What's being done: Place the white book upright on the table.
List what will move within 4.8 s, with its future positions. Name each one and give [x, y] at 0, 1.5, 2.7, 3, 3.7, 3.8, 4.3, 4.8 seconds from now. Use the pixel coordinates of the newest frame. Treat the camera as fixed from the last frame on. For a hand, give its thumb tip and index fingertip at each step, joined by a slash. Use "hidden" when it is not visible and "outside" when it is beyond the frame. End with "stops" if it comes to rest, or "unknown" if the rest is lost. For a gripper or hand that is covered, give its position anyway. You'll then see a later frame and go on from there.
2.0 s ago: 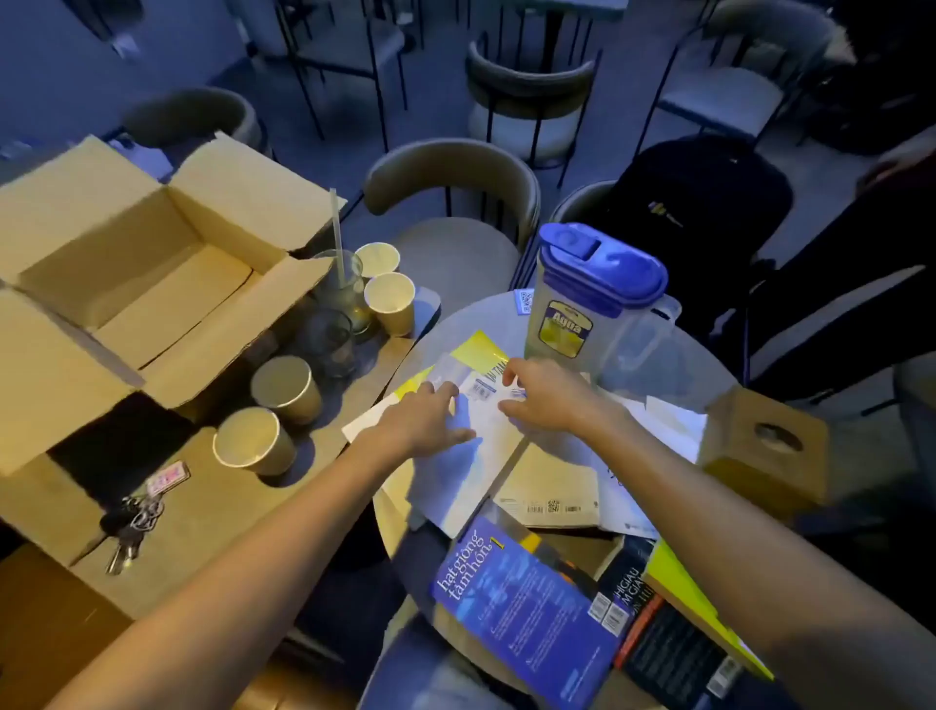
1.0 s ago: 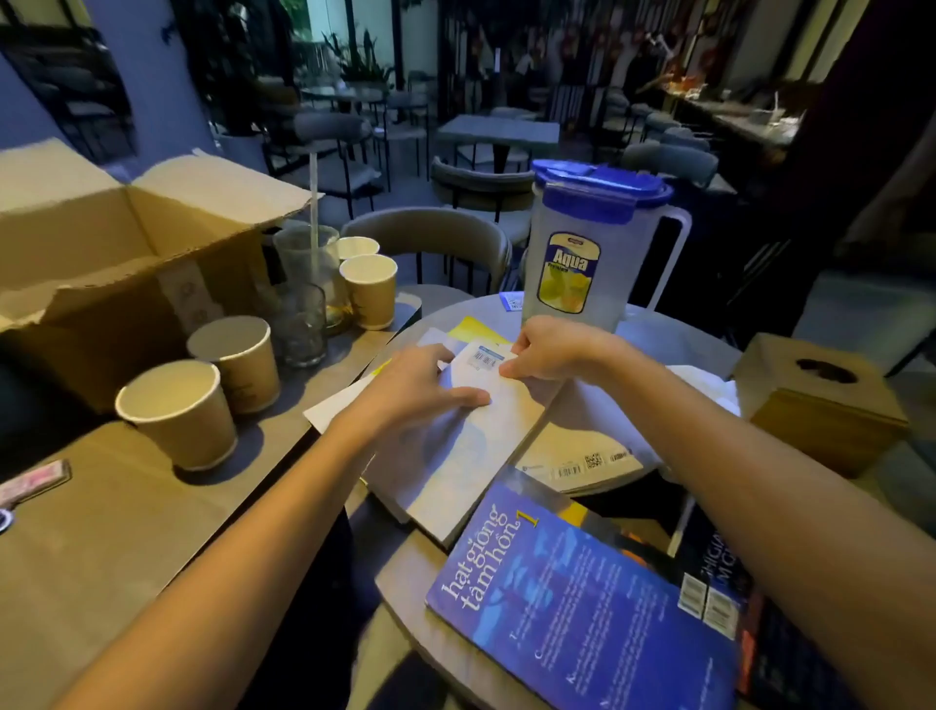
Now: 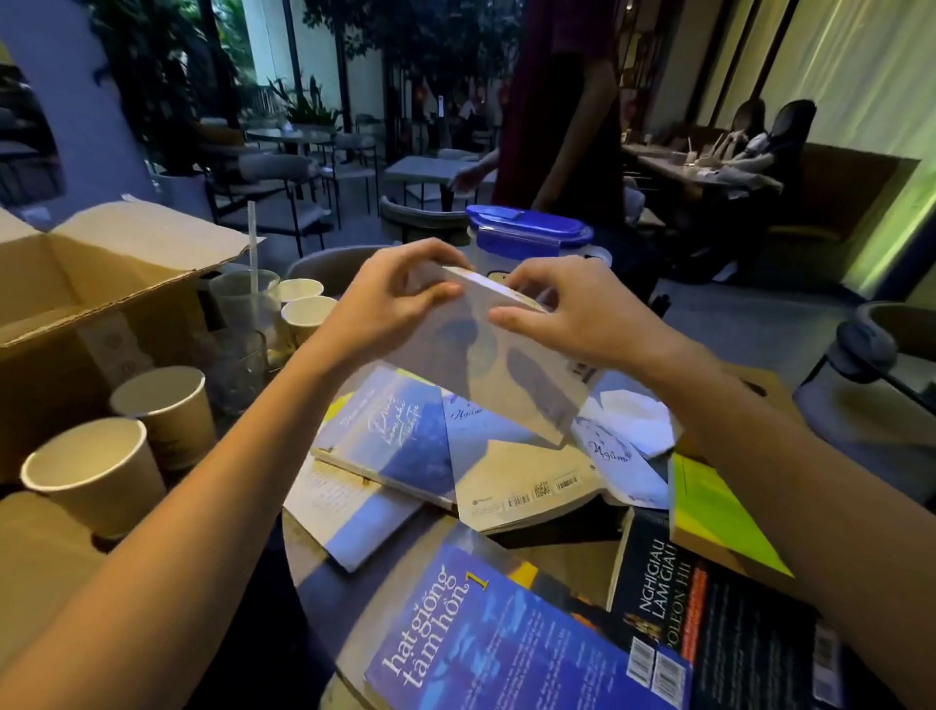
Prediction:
white book with a blue circle: [494, 356] [649, 335] [665, 363] [645, 354] [602, 359] stops
left hand: [462, 287]/[469, 272] [684, 326]/[671, 243] [650, 365]/[650, 347] [592, 398]/[585, 395] [594, 367]/[574, 376] [619, 368]/[590, 366] [619, 359]/[611, 365] [617, 351]/[604, 360]
right hand: [492, 312]/[498, 300] [683, 247]/[692, 253] [680, 311]/[684, 285] [657, 302]/[651, 283] [612, 301]/[611, 290] [612, 298]/[611, 281] [596, 310]/[620, 279] [602, 304]/[620, 263]

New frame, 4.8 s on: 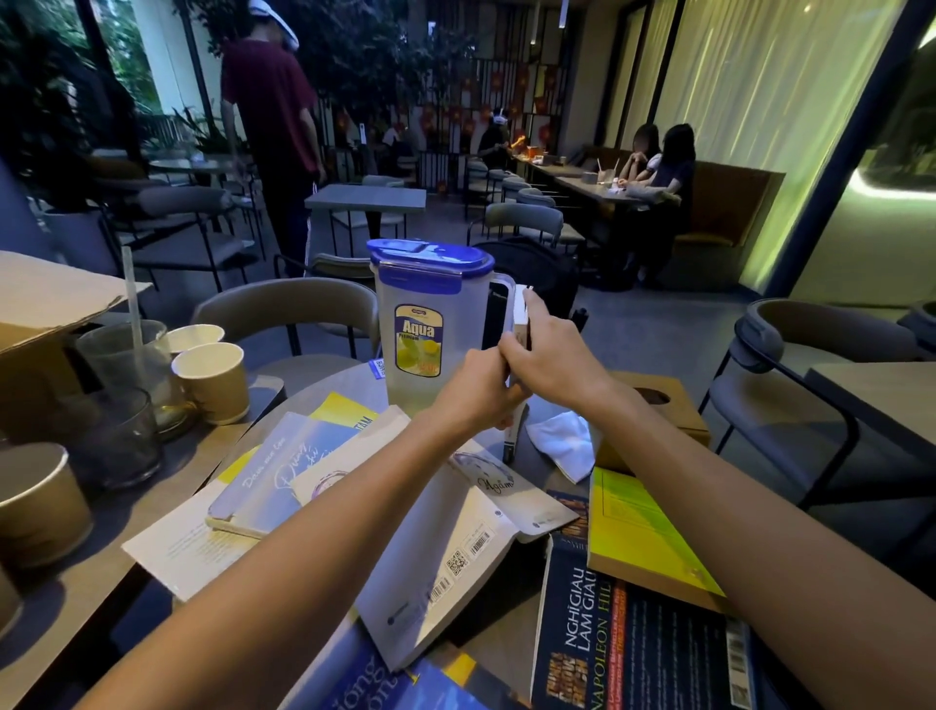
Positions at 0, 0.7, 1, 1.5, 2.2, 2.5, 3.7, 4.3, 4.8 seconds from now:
white book with a blue circle: [518, 378] [514, 380] [517, 380] [519, 377] [505, 410] stops
cream book with a wreath design: [443, 545] [443, 545] [443, 545] [443, 545] [412, 543] [402, 539] [409, 493] [388, 504] [542, 421]
left hand: [528, 375]/[518, 384] [520, 370]/[513, 374] [522, 370]/[519, 370] [537, 372]/[498, 366] [397, 403]/[409, 405] [391, 412]/[411, 407] [429, 354]/[438, 335] [416, 373]/[421, 351] [560, 330]/[559, 317]
right hand: [508, 331]/[523, 289] [509, 344]/[516, 293] [501, 347]/[518, 296] [506, 329]/[538, 275] [422, 446]/[459, 451] [411, 444]/[439, 452] [410, 309]/[435, 348] [447, 338]/[434, 335] [583, 291]/[568, 288]

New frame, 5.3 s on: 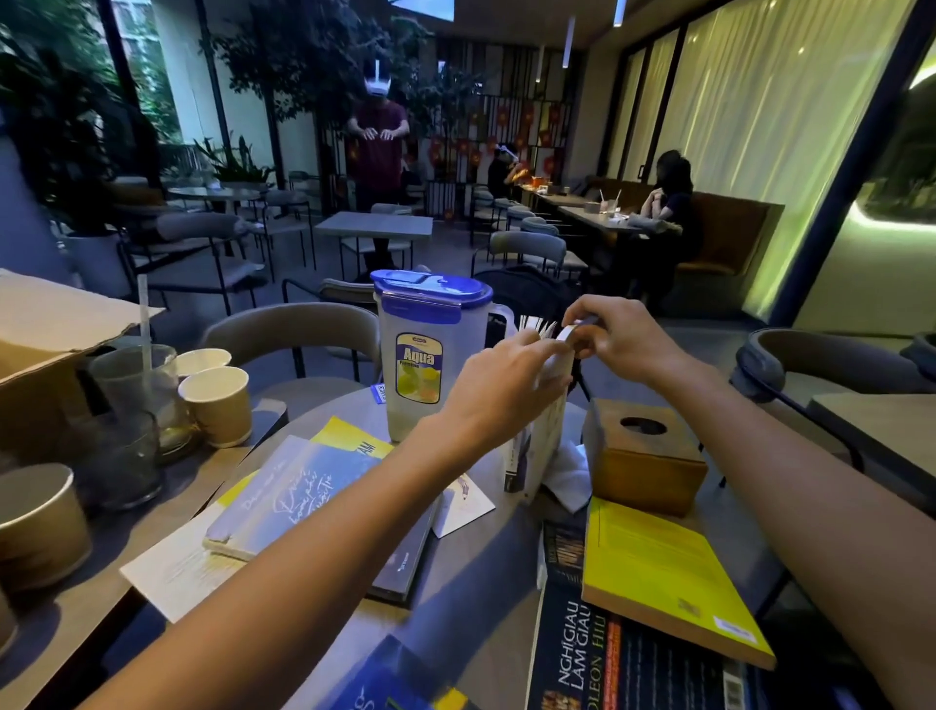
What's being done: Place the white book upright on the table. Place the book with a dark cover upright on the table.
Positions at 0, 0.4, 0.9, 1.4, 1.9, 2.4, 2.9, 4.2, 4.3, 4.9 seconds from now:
cream book with a wreath design: [547, 425] [541, 409] [531, 406] [530, 408] [501, 437] stops
dark blue-grey book with script title: [314, 505] [314, 505] [314, 505] [314, 505] [314, 505] [326, 536] [321, 535] [419, 509] [447, 496] [550, 418]
left hand: [570, 370]/[570, 338] [551, 378]/[558, 339] [536, 376]/[546, 330] [539, 373]/[547, 331] [437, 414]/[437, 401] [305, 507]/[293, 470] [296, 502]/[290, 465] [418, 410]/[426, 369] [447, 393]/[453, 355] [559, 360]/[560, 324]
right hand: [588, 331]/[572, 330] [571, 326]/[556, 325] [549, 337]/[526, 314] [559, 324]/[530, 304] [451, 366]/[430, 361] [335, 493]/[344, 463] [324, 476]/[340, 441] [478, 382]/[442, 371] [507, 363]/[468, 356] [588, 325]/[550, 322]

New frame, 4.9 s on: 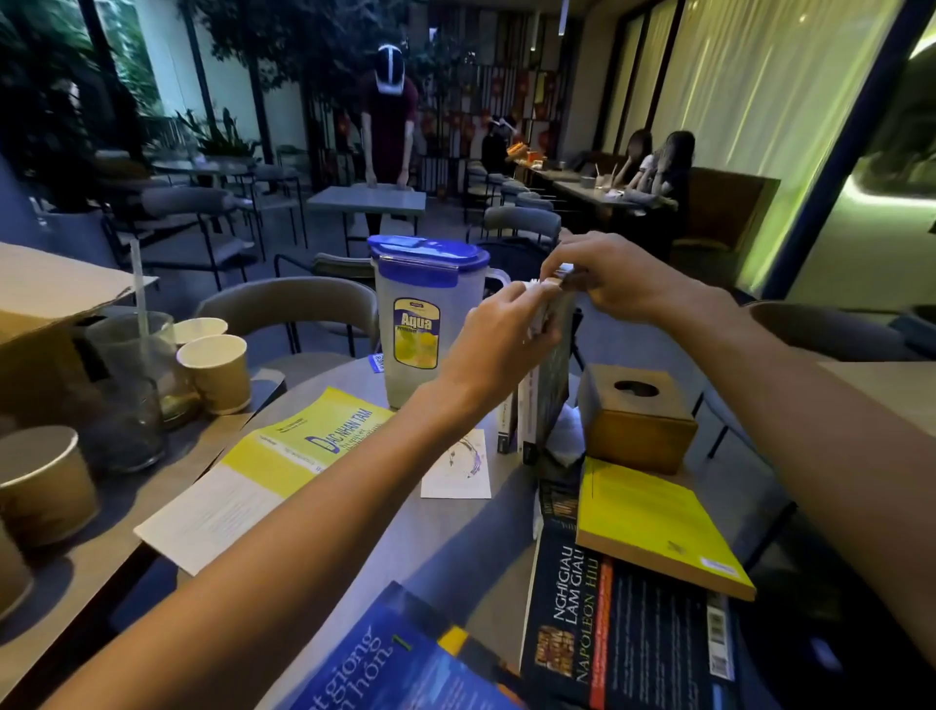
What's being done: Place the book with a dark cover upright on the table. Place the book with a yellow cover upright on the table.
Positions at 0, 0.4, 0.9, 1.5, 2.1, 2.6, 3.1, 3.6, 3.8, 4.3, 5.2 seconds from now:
dark blue-grey book with script title: [547, 373] [549, 373] [542, 371] [538, 371] [514, 364] stops
yellow and white book: [271, 468] [271, 468] [271, 468] [271, 468] [271, 468] [245, 535] [245, 486] [324, 479] [335, 500] [388, 473] [417, 460]
left hand: [556, 319]/[556, 284] [578, 338]/[564, 279] [541, 333]/[537, 288] [517, 318]/[503, 285] [313, 416]/[302, 397] [265, 442]/[275, 432] [270, 384]/[275, 362] [385, 373]/[412, 337] [386, 391]/[413, 360] [402, 382]/[422, 357] [458, 432]/[461, 366]
right hand: [583, 288]/[547, 285] [587, 301]/[552, 291] [562, 305]/[535, 289] [559, 284]/[528, 266] [329, 409]/[346, 414] [291, 488]/[328, 466] [328, 414]/[339, 412] [381, 389]/[408, 414] [403, 425]/[439, 440] [423, 439]/[464, 447] [474, 362]/[419, 352]

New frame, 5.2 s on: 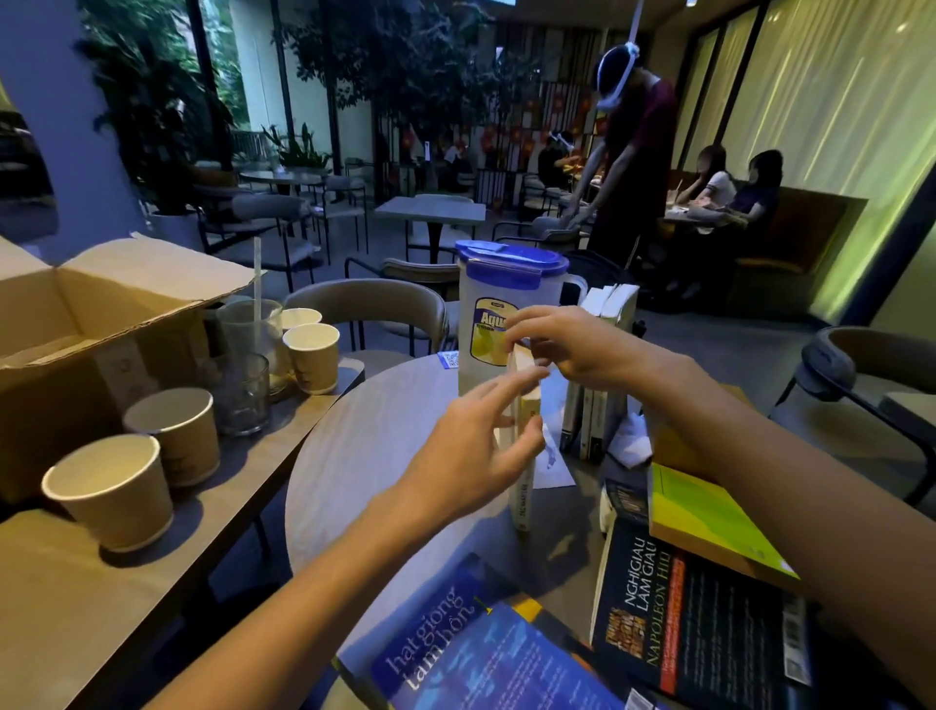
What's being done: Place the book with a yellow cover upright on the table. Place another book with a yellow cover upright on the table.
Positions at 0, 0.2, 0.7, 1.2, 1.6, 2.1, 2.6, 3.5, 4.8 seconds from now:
yellow and white book: [522, 432] [532, 428] [639, 379] [649, 378] [646, 381] [638, 384] [635, 384] [655, 327] [655, 327]
yellow book titled Óc Sáng Suốt: [714, 524] [714, 524] [714, 524] [714, 524] [714, 524] [714, 524] [714, 524] [731, 535] [692, 432]
left hand: [545, 417]/[552, 358] [532, 405]/[548, 365] [624, 351]/[651, 303] [633, 373]/[666, 337] [626, 365]/[638, 338] [635, 360]/[634, 340] [611, 363]/[618, 335] [715, 540]/[709, 486] [657, 377]/[652, 358]
right hand: [553, 359]/[502, 347] [574, 354]/[537, 338] [669, 296]/[635, 281] [674, 323]/[647, 310] [655, 327]/[641, 315] [650, 321]/[640, 318] [643, 332]/[638, 299] [700, 521]/[691, 495] [740, 365]/[738, 358]

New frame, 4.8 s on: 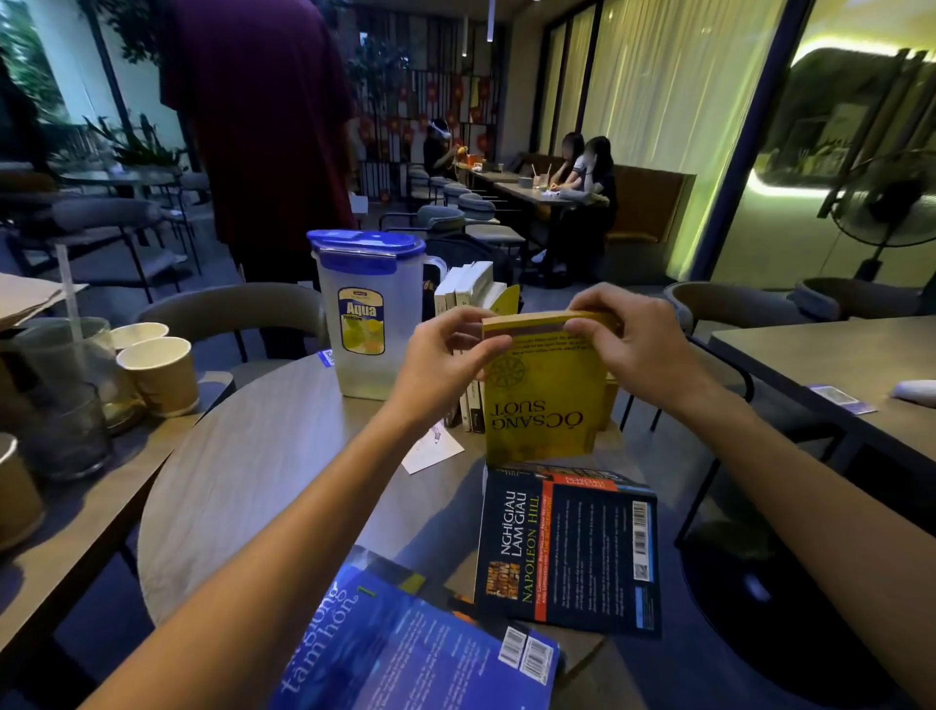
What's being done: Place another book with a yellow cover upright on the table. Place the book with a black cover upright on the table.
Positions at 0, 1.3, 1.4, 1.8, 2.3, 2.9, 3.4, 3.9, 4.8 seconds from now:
yellow book titled Óc Sáng Suốt: [546, 386] [455, 384] [458, 384] [484, 376] [489, 340] [509, 354] [504, 355] stops
left hand: [503, 341]/[499, 324] [442, 346]/[443, 335] [451, 343]/[448, 332] [440, 346]/[440, 333] [492, 269]/[481, 266] [520, 326]/[522, 294] [499, 308]/[514, 286] [497, 313]/[511, 295] [552, 497]/[547, 469]
right hand: [569, 320]/[568, 314] [477, 360]/[474, 337] [461, 349]/[456, 319] [506, 318]/[489, 297] [526, 257]/[504, 247] [534, 285]/[515, 282] [523, 286]/[507, 282] [520, 299]/[491, 277] [569, 486]/[573, 471]

